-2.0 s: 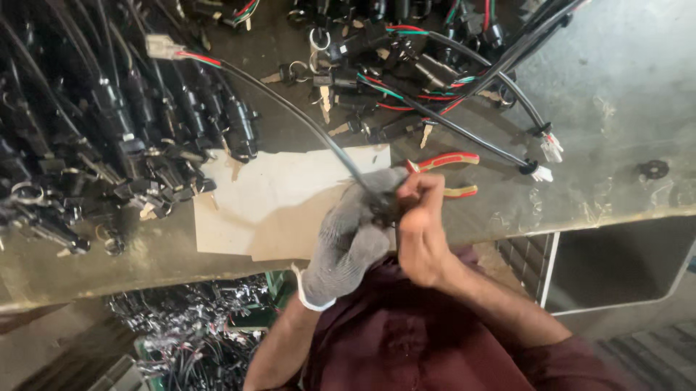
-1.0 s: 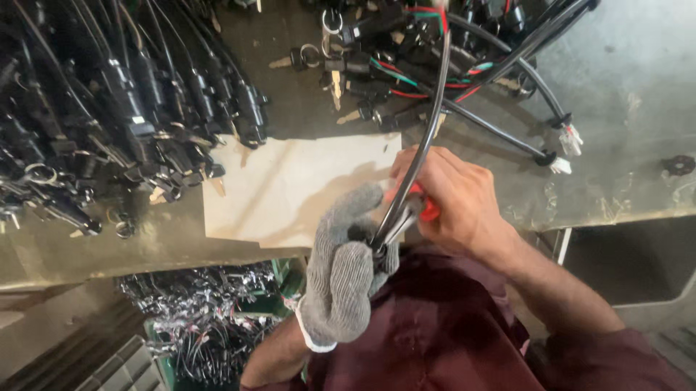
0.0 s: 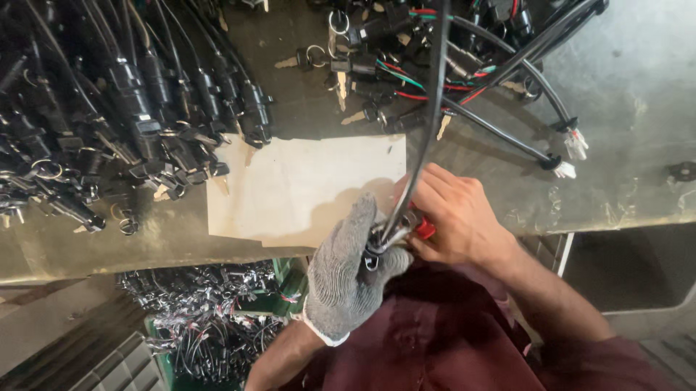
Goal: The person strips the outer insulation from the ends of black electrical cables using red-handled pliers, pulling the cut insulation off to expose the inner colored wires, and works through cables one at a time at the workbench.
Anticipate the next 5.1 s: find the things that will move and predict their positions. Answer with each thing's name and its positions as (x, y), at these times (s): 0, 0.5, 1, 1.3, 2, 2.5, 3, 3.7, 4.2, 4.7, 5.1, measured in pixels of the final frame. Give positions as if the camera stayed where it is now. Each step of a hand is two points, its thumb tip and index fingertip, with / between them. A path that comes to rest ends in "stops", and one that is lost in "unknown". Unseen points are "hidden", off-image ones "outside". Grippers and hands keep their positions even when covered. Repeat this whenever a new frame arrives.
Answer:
red-handled pliers: (415, 225) (419, 223) (416, 225) (416, 232) (430, 177) stops
black key switch with cable: (426, 141) (414, 150) (444, 190) (490, 200) (95, 77) hidden hidden hidden hidden hidden hidden
black key switch with cable: (457, 106) (457, 106) (457, 106) (457, 106) (457, 106) (463, 178) (326, 261) (422, 260) (474, 264) (319, 240) (295, 250)
left hand: (405, 259)/(369, 206) (366, 232)/(354, 201) (412, 281)/(398, 205) (409, 300)/(406, 223) (228, 153)/(136, 112) (427, 257)/(427, 217) (377, 260)/(380, 228) (486, 330)/(474, 297) (410, 278)/(440, 279) (387, 228)/(380, 217) (400, 245)/(386, 222)
right hand: (403, 229)/(403, 193) (415, 228)/(428, 208) (386, 234)/(403, 208) (387, 239)/(407, 217) (444, 115)/(471, 82) (488, 169)/(524, 141) (388, 302)/(370, 279) outside/(474, 356) outside (405, 223)/(397, 193) (418, 232)/(396, 199)

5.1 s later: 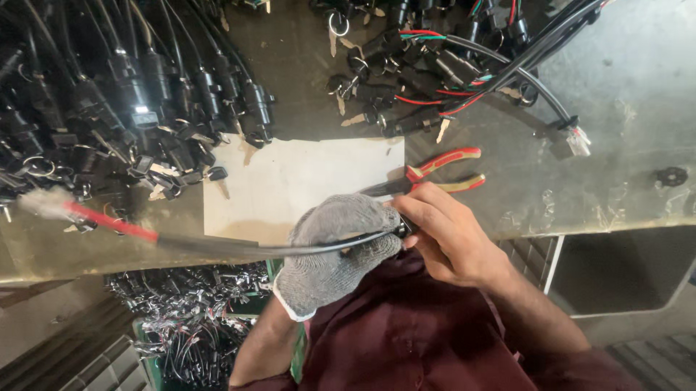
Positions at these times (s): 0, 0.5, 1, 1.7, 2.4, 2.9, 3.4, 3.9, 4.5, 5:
red-handled pliers: (424, 178) (424, 178) (424, 178) (424, 178) (417, 201) (417, 209) (418, 218) (406, 225) (422, 226) (418, 177)
black key switch with cable: (294, 250) (291, 215) (285, 209) (317, 129) (445, 152) (425, 144) (431, 133) (432, 132) (479, 161) (84, 110)
left hand: (398, 246)/(384, 223) (384, 235)/(372, 201) (405, 250)/(408, 201) (380, 219)/(389, 181) (367, 249)/(382, 188) (404, 266)/(372, 191) (391, 237)/(358, 199) (385, 233)/(354, 189) (410, 278)/(397, 205) (173, 160)/(84, 116)
right hand: (415, 233)/(394, 200) (406, 233)/(397, 197) (398, 234)/(372, 218) (378, 232)/(400, 178) (410, 208)/(408, 183) (412, 209)/(417, 184) (395, 211)/(431, 206) (392, 235)/(407, 209) (375, 223)/(403, 206) (423, 138)/(441, 99)

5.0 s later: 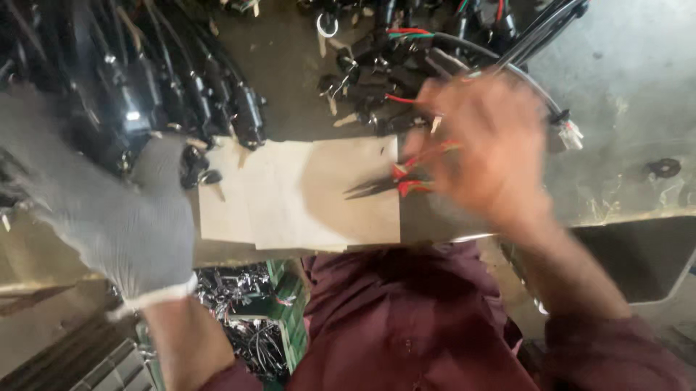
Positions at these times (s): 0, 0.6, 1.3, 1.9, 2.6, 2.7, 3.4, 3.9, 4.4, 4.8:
black key switch with cable: (468, 46) (427, 161) (340, 314) (346, 250) (503, 276) (494, 247) (272, 244) (288, 179) (268, 197) (287, 159)
left hand: (167, 165)/(77, 126) (378, 227)/(376, 176) (316, 222)/(336, 230) (316, 239)/(347, 226) (447, 300)/(446, 290) (422, 287)/(424, 285) (382, 235)/(356, 213) (386, 218)/(371, 188) (381, 224)/(377, 208) (387, 219)/(368, 184)
right hand: (415, 136)/(431, 96) (400, 170)/(393, 183) (352, 323)/(342, 280) (347, 260)/(372, 247) outside/(627, 270) outside/(640, 191) (398, 221)/(381, 191) (399, 221)/(393, 188) (392, 220)/(385, 190) (396, 222)/(393, 190)

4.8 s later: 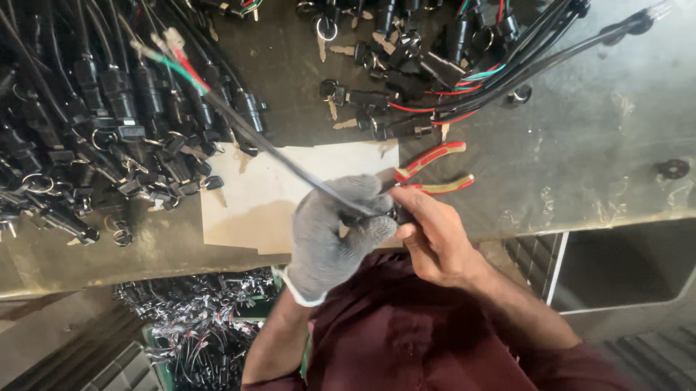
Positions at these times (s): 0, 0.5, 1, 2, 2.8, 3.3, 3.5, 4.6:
red-handled pliers: (415, 177) (415, 177) (415, 177) (454, 196) (417, 218) (424, 221) (415, 228) (428, 184)
black key switch with cable: (288, 163) (301, 179) (327, 234) (458, 128) (437, 125) (450, 137) (448, 137) (92, 113)
left hand: (389, 222)/(369, 188) (406, 250)/(412, 203) (399, 273)/(400, 252) (418, 262)/(406, 208) (412, 249)/(371, 188) (382, 230)/(370, 197) (388, 238)/(372, 192) (206, 157)/(101, 173)
right hand: (398, 226)/(395, 194) (400, 237)/(380, 220) (402, 272)/(370, 253) (416, 210)/(412, 188) (410, 225)/(415, 201) (421, 223)/(432, 203) (410, 235)/(424, 213) (453, 128)/(466, 87)

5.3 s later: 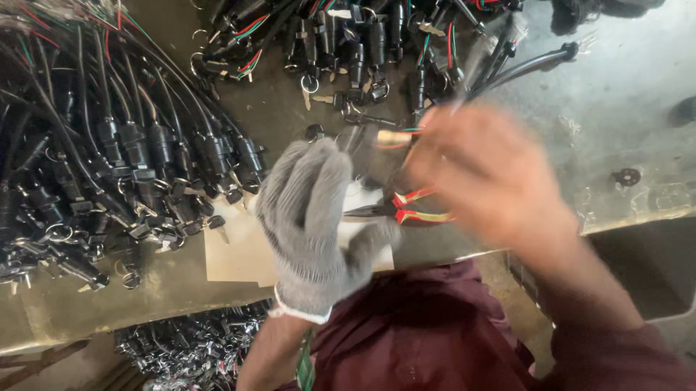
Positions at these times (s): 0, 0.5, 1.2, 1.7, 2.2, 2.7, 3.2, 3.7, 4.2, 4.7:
black key switch with cable: (446, 119) (371, 165) (290, 274) (483, 278) (284, 234) (265, 269) (288, 169) (280, 191) (292, 282) (298, 181)
left hand: (388, 222)/(341, 171) (338, 240)/(358, 239) (272, 305)/(308, 279) (435, 315)/(442, 299) (348, 237)/(343, 218) (374, 259)/(355, 225) (359, 249)/(345, 205) (380, 253)/(377, 224) (380, 306)/(382, 266) (365, 236)/(376, 219)
right hand: (441, 177)/(426, 162) (390, 211)/(384, 182) (350, 284)/(347, 258) (602, 237)/(564, 297) (365, 246)/(356, 205) (382, 256)/(372, 222) (376, 234)/(360, 219) (385, 245)/(375, 246) (389, 286)/(387, 286) (388, 245)/(377, 217)

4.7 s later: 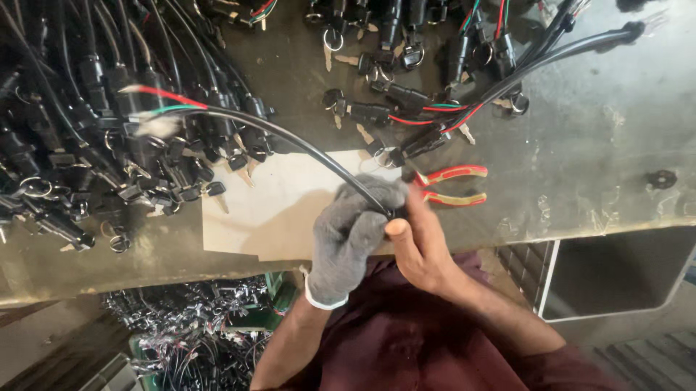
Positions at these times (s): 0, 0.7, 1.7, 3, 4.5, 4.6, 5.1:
red-handled pliers: (433, 186) (456, 186) (414, 224) (417, 230) (423, 194) stops
black key switch with cable: (310, 149) (396, 123) (423, 135) (448, 198) hidden hidden hidden
black key switch with cable: (498, 89) (498, 89) (498, 89) (498, 89) (434, 166) (432, 152) (355, 259)
left hand: (381, 217)/(393, 200) (364, 236)/(375, 215) (391, 266)/(364, 202) (402, 285)/(394, 217) (426, 248)/(420, 247) (416, 255)/(425, 240) (270, 245)/(307, 229)
right hand: (399, 226)/(387, 195) (445, 208)/(450, 176) (400, 223)/(401, 194) (402, 225)/(412, 211) (491, 164)/(468, 124) (460, 168)/(421, 153) (375, 273)/(381, 259)

